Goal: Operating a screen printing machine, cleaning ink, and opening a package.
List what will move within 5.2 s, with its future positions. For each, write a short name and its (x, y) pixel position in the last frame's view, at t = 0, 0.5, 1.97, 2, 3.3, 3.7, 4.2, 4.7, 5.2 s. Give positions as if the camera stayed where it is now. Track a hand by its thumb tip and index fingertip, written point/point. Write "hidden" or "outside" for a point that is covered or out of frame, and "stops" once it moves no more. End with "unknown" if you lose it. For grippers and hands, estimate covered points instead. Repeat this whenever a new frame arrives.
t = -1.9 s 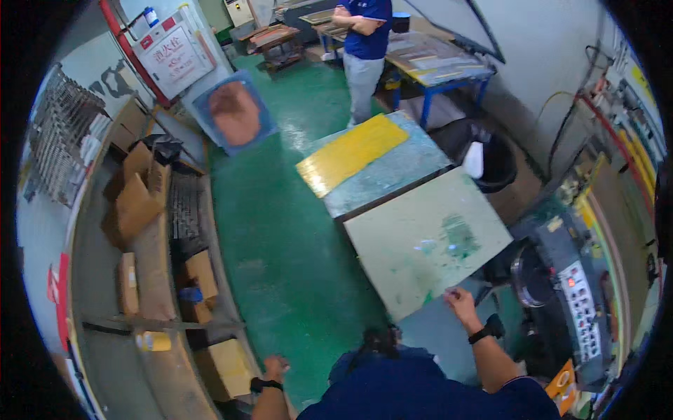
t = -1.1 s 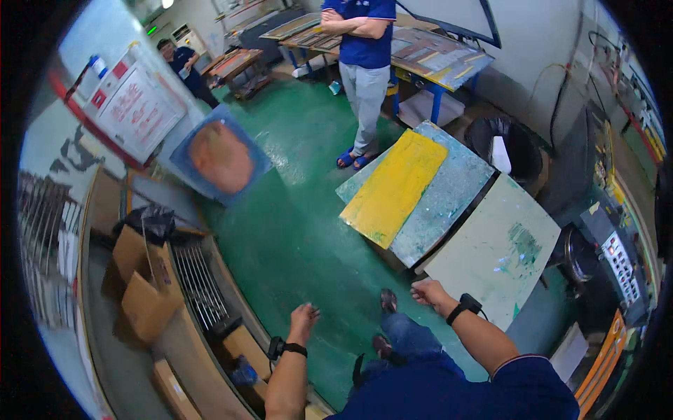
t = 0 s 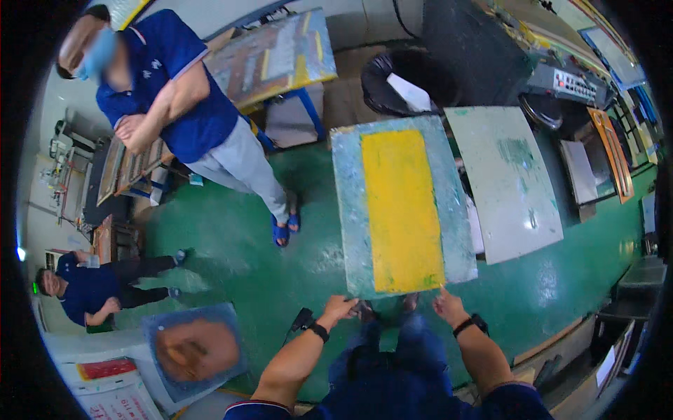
blue-gray ink-stained table: (402, 205) (399, 206) (391, 214) (391, 214) (378, 222) (371, 230) (369, 238) (374, 231) (366, 206)
yellow rectangular sheet: (402, 210) (401, 210) (394, 214) (393, 215) (379, 226) (371, 234) (369, 242) (383, 220) (378, 179)
left hand: (355, 300)/(353, 304) (336, 237)/(338, 242) (345, 220)/(346, 226) (344, 221)/(345, 227) (355, 299)/(362, 294) (349, 308)/(357, 304) (350, 318)/(358, 317) (386, 222)/(378, 224) (424, 138)/(421, 142)
right hand: (442, 288)/(438, 295) (435, 276)/(428, 271) (425, 277)/(419, 276) (425, 278)/(419, 276) (445, 283)/(448, 286) (444, 292)/(449, 295) (454, 290)/(463, 292) (499, 181)/(498, 187) (523, 149)/(520, 153)

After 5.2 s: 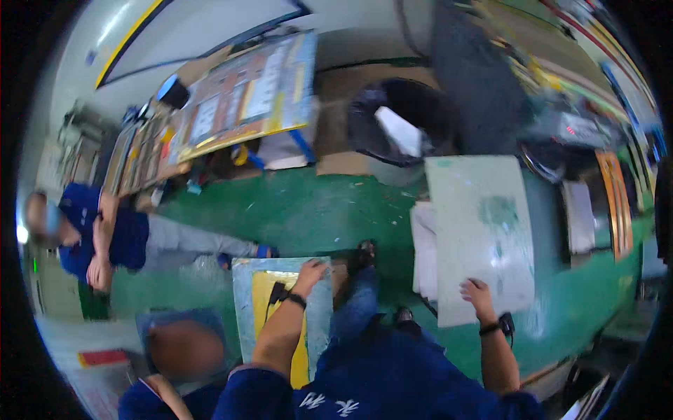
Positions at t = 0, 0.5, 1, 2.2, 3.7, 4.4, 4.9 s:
left hand: (328, 264)/(328, 263) (354, 192)/(350, 192) (316, 266)/(314, 264) (329, 202)/(328, 199) (371, 198)/(373, 195) (386, 129)/(386, 120) (358, 144)/(354, 147)
right hand: (469, 283)/(465, 282) (466, 203)/(467, 204) (450, 193)/(454, 191) (457, 202)/(461, 198) (447, 198)/(464, 198) (444, 194)/(449, 188) (442, 195)/(448, 189)

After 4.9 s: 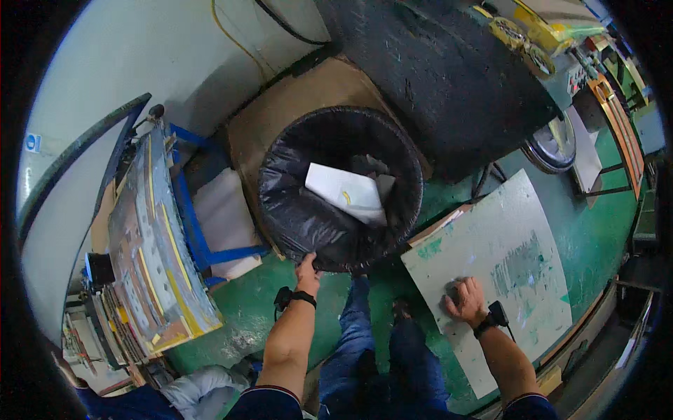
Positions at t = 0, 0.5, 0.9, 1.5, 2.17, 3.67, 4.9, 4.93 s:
trash bin with black liner: (341, 190) (309, 136) (267, 137) (258, 136) (258, 136) (258, 136) (280, 166) (278, 165)
left hand: (313, 252)/(309, 252) (246, 151)/(243, 153) (229, 174)/(228, 177) (267, 186)/(275, 190) (310, 220)/(308, 216) (252, 120)/(252, 115) (216, 181)/(209, 190) (216, 180)/(209, 189)
right hand: (450, 297)/(456, 286) (457, 267)/(463, 261) (456, 261)/(468, 253) (460, 258)/(468, 249) unknown

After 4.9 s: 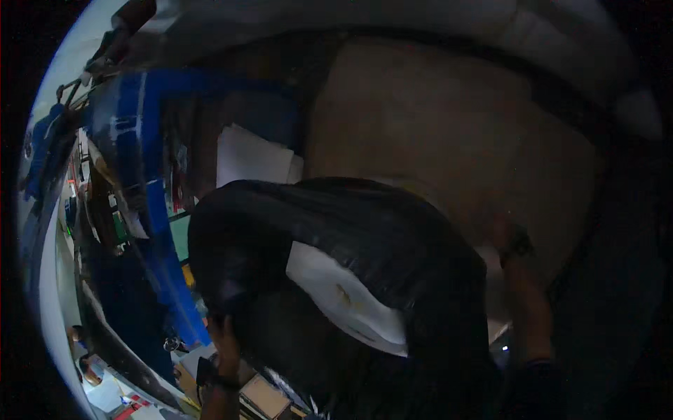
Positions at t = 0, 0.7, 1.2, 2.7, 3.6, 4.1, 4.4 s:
trash bin with black liner: (336, 286) (349, 245) (511, 292) (487, 321) (504, 299) stops
left hand: (227, 317)/(215, 306) (236, 283)/(228, 272) (238, 323)/(244, 272) outside/(356, 416) outside outside outside
right hand: (490, 216)/(494, 212) (473, 386)/(510, 376) unknown

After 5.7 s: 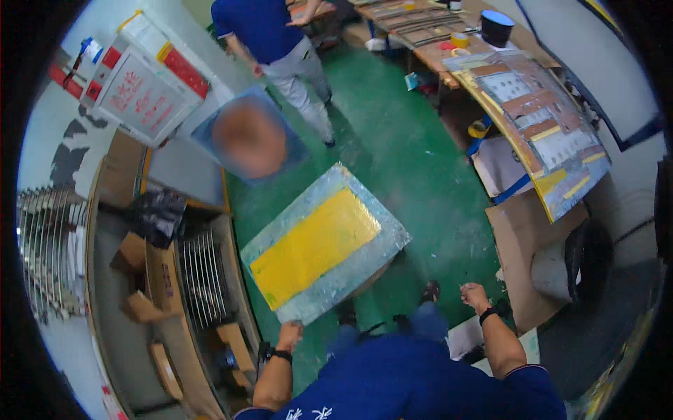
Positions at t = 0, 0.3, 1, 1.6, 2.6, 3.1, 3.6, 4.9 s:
blue-gray ink-stained table: (324, 247) (324, 247) (327, 248) (360, 259) (314, 250) (324, 252) (311, 267) (312, 262)
yellow rectangular sheet: (316, 248) (316, 248) (321, 247) (349, 257) (307, 248) (322, 249) (305, 266) (302, 262)
left hand: (299, 326)/(302, 325) (276, 317)/(272, 319) (289, 311)/(286, 313) (287, 305)/(287, 305) (229, 252)/(233, 256) (274, 198)/(272, 202) (260, 225)/(259, 224) (260, 235)/(257, 232)
right hand: (463, 289)/(462, 289) (416, 277)/(425, 272) (403, 234)/(414, 236) (433, 273)/(443, 274) (281, 313)/(291, 318) (266, 298)/(268, 303) (266, 322)/(266, 322) (265, 320)/(268, 321)

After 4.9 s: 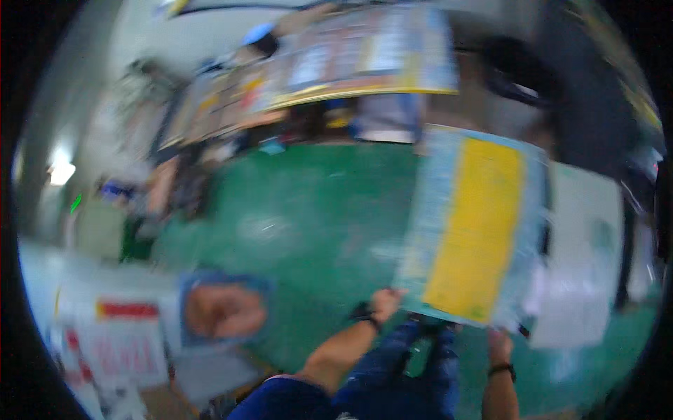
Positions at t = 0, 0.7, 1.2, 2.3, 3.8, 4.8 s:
blue-gray ink-stained table: (475, 226) (470, 224) (473, 224) (469, 242) (461, 268) (461, 268)
yellow rectangular sheet: (476, 229) (467, 226) (472, 227) (466, 244) (449, 270) (449, 270)
pale green ink-stained table: (580, 255) (580, 255) (580, 255) (580, 255) (576, 330) (574, 320)
left hand: (404, 291)/(396, 297) (400, 293)/(394, 295) (408, 291)/(401, 290) (396, 301)/(392, 301) (509, 364)/(500, 361) (501, 367)/(491, 363)
right hand: (495, 330)/(496, 329) (505, 323)/(503, 321) (501, 324)/(503, 324) (496, 337)/(492, 335) (567, 375)/(563, 374) (564, 372)/(561, 373)

